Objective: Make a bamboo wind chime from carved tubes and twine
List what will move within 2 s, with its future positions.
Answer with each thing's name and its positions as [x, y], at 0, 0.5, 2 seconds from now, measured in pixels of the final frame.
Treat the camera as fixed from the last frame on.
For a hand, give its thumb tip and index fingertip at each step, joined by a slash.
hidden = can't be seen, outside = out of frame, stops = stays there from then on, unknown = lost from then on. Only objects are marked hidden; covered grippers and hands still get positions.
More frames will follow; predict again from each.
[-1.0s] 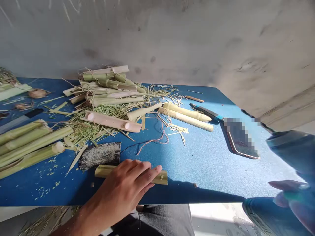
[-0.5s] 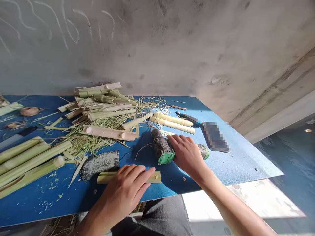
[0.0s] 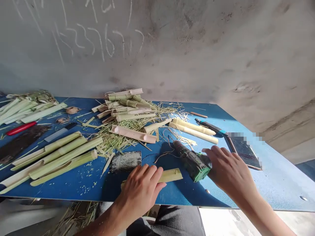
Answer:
green and black cordless drill: [197, 163] [188, 161] [188, 161]
short green bamboo tube: [154, 178] [112, 186] [145, 174]
carved bamboo tube with middle node: [157, 125] [157, 125] [190, 180]
left hand: [164, 182]/[163, 171] [115, 190]/[117, 172] [143, 178]/[151, 165]
right hand: [213, 162]/[202, 153] [165, 132]/[161, 126] [177, 180]/[178, 172]

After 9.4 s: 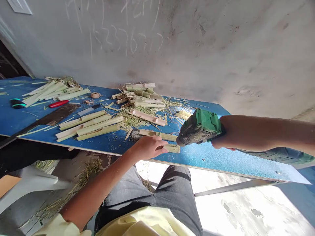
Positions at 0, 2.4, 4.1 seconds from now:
green and black cordless drill: [207, 130] [207, 150] [245, 101]
short green bamboo tube: [163, 147] [144, 145] [165, 148]
left hand: [167, 151]/[167, 146] [144, 149]/[143, 143] [155, 146]/[170, 139]
right hand: [215, 145]/[224, 146] [210, 153]/[213, 159] [239, 105]/[247, 113]

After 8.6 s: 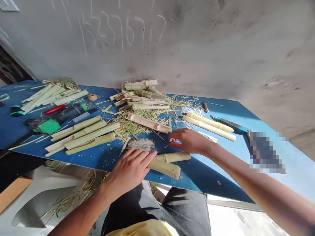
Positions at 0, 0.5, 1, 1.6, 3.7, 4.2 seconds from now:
short green bamboo tube: [157, 166] [133, 157] [137, 158] [131, 155] [123, 156] [123, 156]
pale split bamboo piece: [148, 123] [148, 123] [148, 123] [144, 121] [151, 114] [158, 116]
slender slant-cut bamboo tube: [77, 127] [77, 127] [77, 127] [77, 127] [86, 117] [91, 116]
left hand: [147, 163]/[156, 153] [116, 163]/[126, 155] [124, 161]/[127, 148] [126, 158]/[126, 153] [96, 128]/[87, 113] unknown
right hand: [171, 144]/[170, 143] [176, 140]/[175, 134] unknown

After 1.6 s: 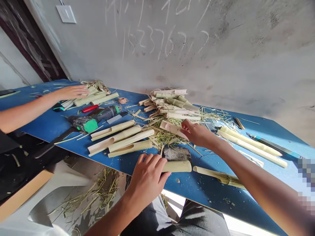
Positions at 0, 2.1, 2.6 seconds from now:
short green bamboo tube: [168, 167] [160, 166] [160, 166]
pale split bamboo piece: [178, 131] [186, 124] [195, 128]
slender slant-cut bamboo tube: [113, 130] [124, 121] [133, 121]
left hand: [169, 171]/[168, 165] [135, 133]/[123, 116] unknown
right hand: [182, 129]/[182, 127] [193, 129]/[194, 124] [221, 157]/[214, 155]

